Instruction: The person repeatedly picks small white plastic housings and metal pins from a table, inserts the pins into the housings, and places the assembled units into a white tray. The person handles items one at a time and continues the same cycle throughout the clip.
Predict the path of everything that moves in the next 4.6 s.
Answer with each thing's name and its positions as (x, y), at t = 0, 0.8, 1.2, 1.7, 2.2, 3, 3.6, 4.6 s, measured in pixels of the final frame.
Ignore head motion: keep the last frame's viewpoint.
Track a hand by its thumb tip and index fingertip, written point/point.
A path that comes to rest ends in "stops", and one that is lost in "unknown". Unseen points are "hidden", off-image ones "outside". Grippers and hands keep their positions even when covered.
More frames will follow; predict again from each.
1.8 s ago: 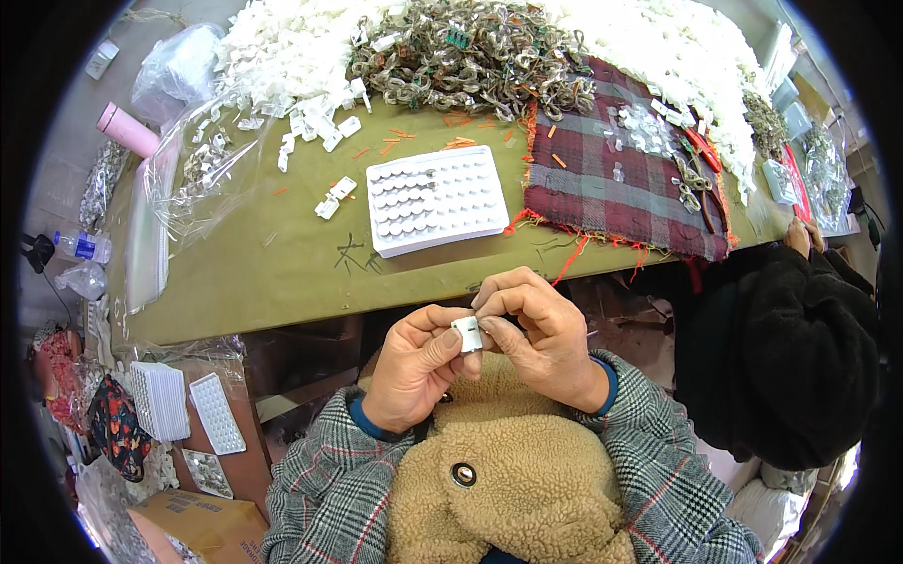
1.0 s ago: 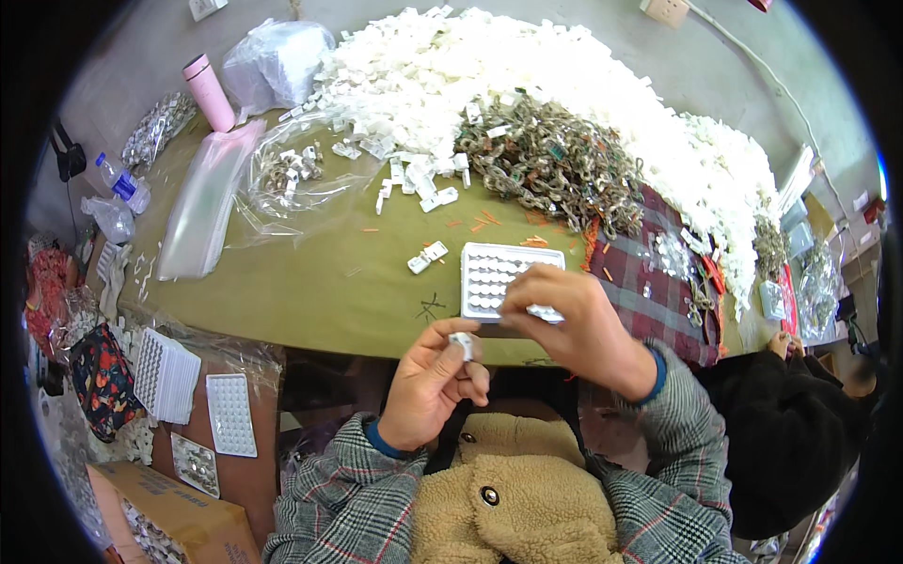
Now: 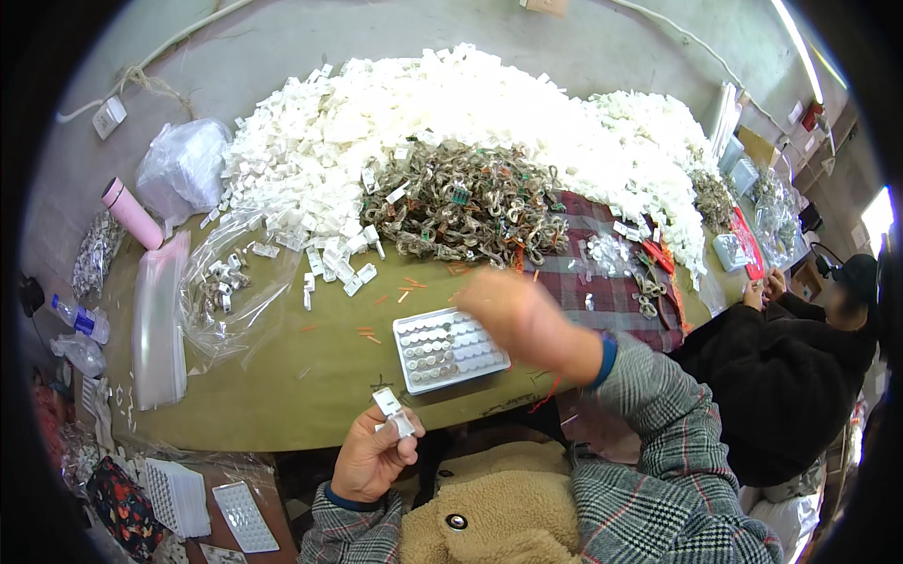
white plastic housing: (392, 409) (395, 416) (400, 410) (473, 469) (475, 452) (458, 430) (458, 429) (458, 446)
white plastic housing: hidden hidden hidden hidden (452, 467) (440, 451) (441, 454) (443, 461)
coiled wire bundle with small circuit board: hidden (516, 192) (519, 261) (505, 423) (507, 461) (503, 438) (498, 436) (507, 452)
left hand: (392, 420)/(407, 413) (389, 424)/(407, 416) (406, 428)/(421, 410) (498, 480)/(496, 454) (494, 458)/(486, 443) (472, 445)/(465, 431) (469, 442)/(464, 431) (478, 451)/(463, 439)
right hand: (476, 333)/(467, 324) (515, 195)/(518, 187) (528, 240)/(522, 257) (516, 415)/(499, 421) (499, 472)/(503, 453) (510, 431)/(503, 435) (500, 430)/(493, 431) (495, 455)/(498, 446)

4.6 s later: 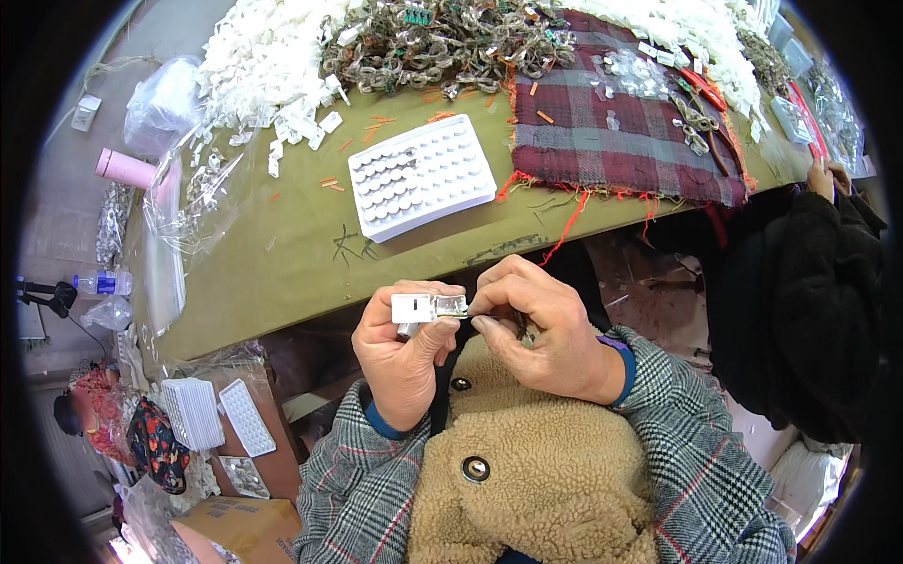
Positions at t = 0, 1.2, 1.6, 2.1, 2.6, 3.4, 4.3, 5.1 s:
white plastic housing: (427, 307) (439, 278) (408, 274) (398, 264) (421, 270) (412, 277) (420, 261) (447, 297)
white plastic housing: (406, 329) (408, 314) (380, 306) (373, 297) (399, 315) (388, 311) (394, 310) (418, 329)
left hand: (450, 315)/(433, 298) (435, 298)/(442, 288) (400, 295)/(411, 281) (390, 284)/(403, 269) (415, 294)/(431, 279) (414, 292)/(425, 285) (416, 289)/(432, 271) (448, 314)/(462, 302)
right hand: (483, 322)/(481, 309) (469, 262)/(462, 241) (450, 213)/(426, 190) (453, 197)/(422, 180) (457, 303)/(428, 284) (464, 230)/(440, 189) (434, 277)/(416, 255) (469, 277)/(464, 252)

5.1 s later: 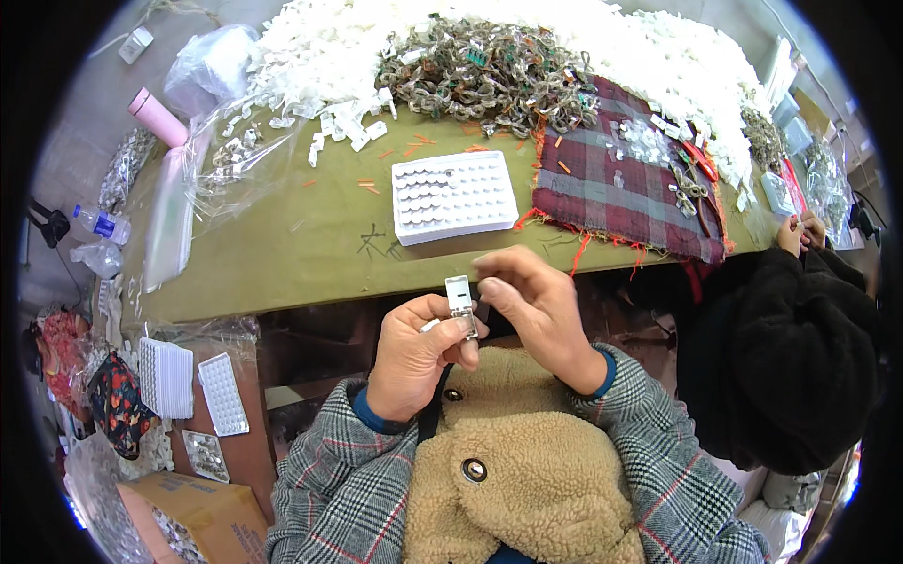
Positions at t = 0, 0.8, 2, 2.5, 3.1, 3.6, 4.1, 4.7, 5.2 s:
white plastic housing: (460, 302) (476, 318) (496, 322) (489, 307) (489, 336) (490, 314) (442, 295) hidden hidden
white plastic housing: (429, 326) hidden hidden hidden (450, 331) (447, 321) (424, 318) hidden hidden
coiled wire bundle with small circuit board: hidden (481, 363) hidden hidden hidden hidden (464, 331) hidden hidden
left hand: (459, 317)/(472, 308) (462, 306)/(478, 315) (482, 307)/(501, 310) (474, 299)/(492, 285) (477, 318)/(492, 317) (478, 310)/(492, 301) (419, 271)/(455, 279) (444, 298)/(458, 312) (435, 167)/(449, 180)
right hand: (483, 286)/(482, 265) (490, 338)/(491, 315) (612, 183)/(609, 175) (560, 259)/(555, 239) (515, 347)/(481, 304) (514, 315)/(516, 305) (521, 178)/(523, 172) (520, 79)/(519, 82) (503, 61)/(500, 61)

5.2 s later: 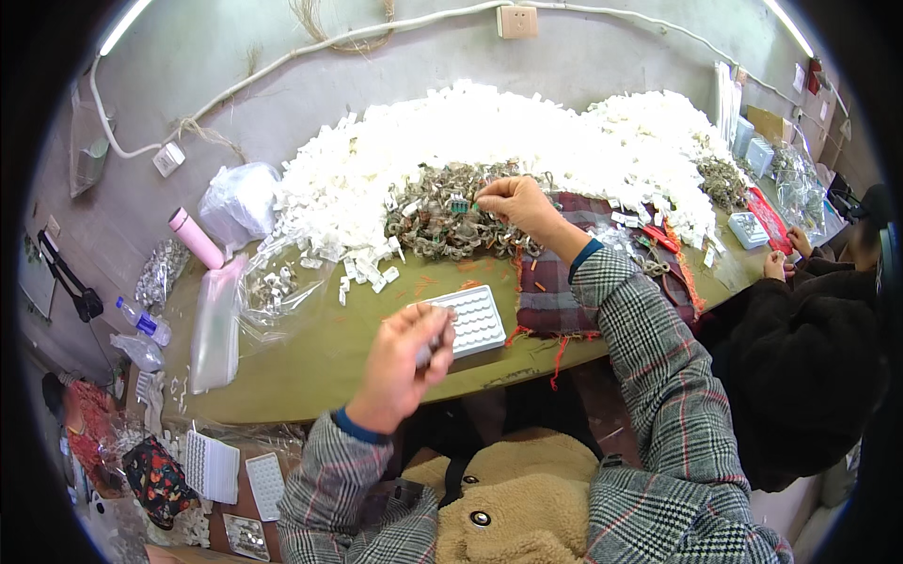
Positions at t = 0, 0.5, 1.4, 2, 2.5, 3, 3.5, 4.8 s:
white plastic housing: hidden hidden hidden hidden hidden (342, 279) (479, 401) (452, 393)
white plastic housing: (384, 278) (384, 278) (384, 278) (384, 278) (372, 283) (358, 290) hidden hidden
coiled wire bundle with small circuit board: (480, 206) (460, 212) (516, 334) (515, 417) (510, 395) (494, 389) (483, 421) (475, 387)
left hand: (436, 311)/(447, 319) (446, 209)/(453, 208) (492, 354)/(495, 353) (491, 426)/(499, 408) (391, 276)/(384, 273) (340, 275)/(344, 266) (487, 426)/(492, 409) (474, 395)/(467, 386)
right hand: (481, 202)/(479, 202) (461, 196)/(454, 198) (532, 309)/(521, 312) (517, 413)/(516, 420) (514, 390)/(510, 387) (500, 397)/(500, 390) (497, 429)/(491, 419) (491, 409)/(482, 394)

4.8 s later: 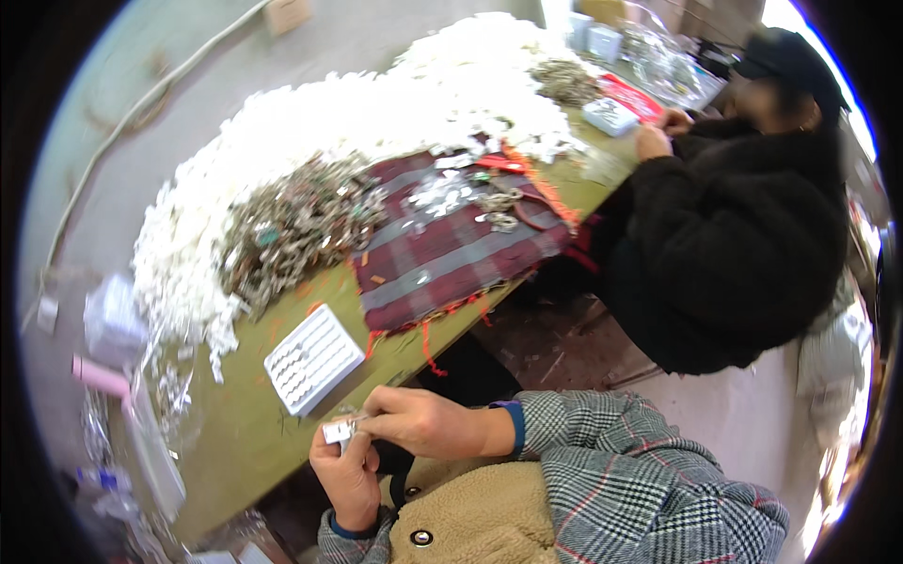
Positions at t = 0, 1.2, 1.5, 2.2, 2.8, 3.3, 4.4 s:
white plastic housing: (339, 431) (363, 415) (364, 411) (354, 431) (340, 457) (347, 451) (355, 425)
white plastic housing: hidden hidden hidden hidden (333, 480) (337, 473) (367, 468)
coiled wire bundle with small circuit board: (354, 417) (382, 402) (381, 398) (371, 418) (333, 434) (337, 431) hidden
left hand: (361, 424)/(350, 417) (382, 414)/(372, 410) (383, 411)/(375, 405) (369, 427)/(365, 424) (356, 454)/(347, 448) (363, 448)/(351, 445) (367, 444)/(373, 428)
right hand: (380, 433)/(360, 425) (400, 422)/(404, 412) (400, 422)/(407, 411) (392, 442)/(391, 432) (377, 448)/(372, 442) (380, 439)/(374, 434) (366, 440)/(362, 429)

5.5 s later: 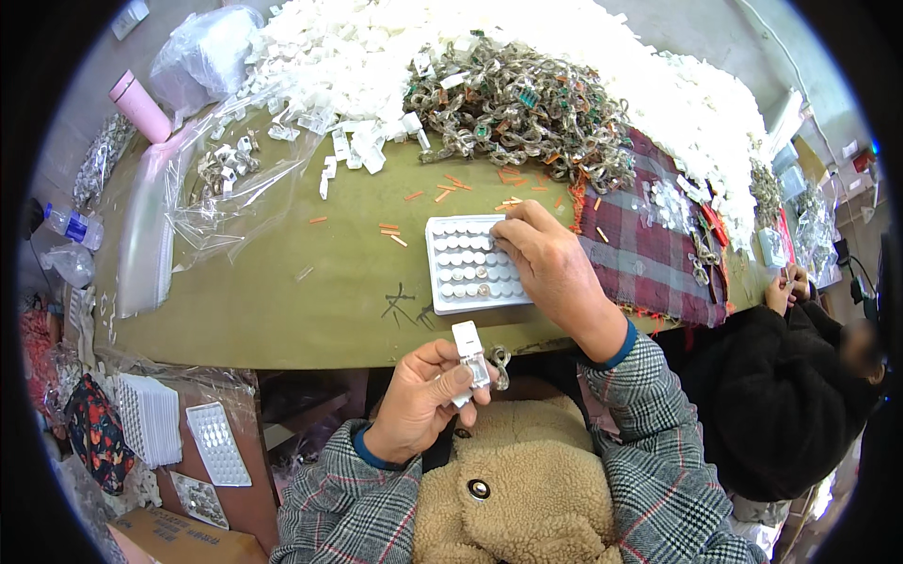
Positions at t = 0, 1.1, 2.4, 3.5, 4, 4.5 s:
white plastic housing: (470, 352) (481, 355) (484, 371) (541, 389) (513, 407) (527, 404)
coiled wire bundle with small circuit board: (499, 367) hidden hidden (548, 427) (546, 416) (544, 405)
left hand: (464, 364)/(480, 350) (480, 373)/(490, 363) (478, 386)/(485, 382) (538, 401)/(542, 397) (509, 396)/(517, 401) (518, 400)/(526, 390)
right hand: (516, 245)/(498, 233) (504, 396)/(499, 374) (504, 394)/(505, 383) (535, 385)/(540, 378) (522, 426)/(529, 409) (636, 298)/(640, 289)

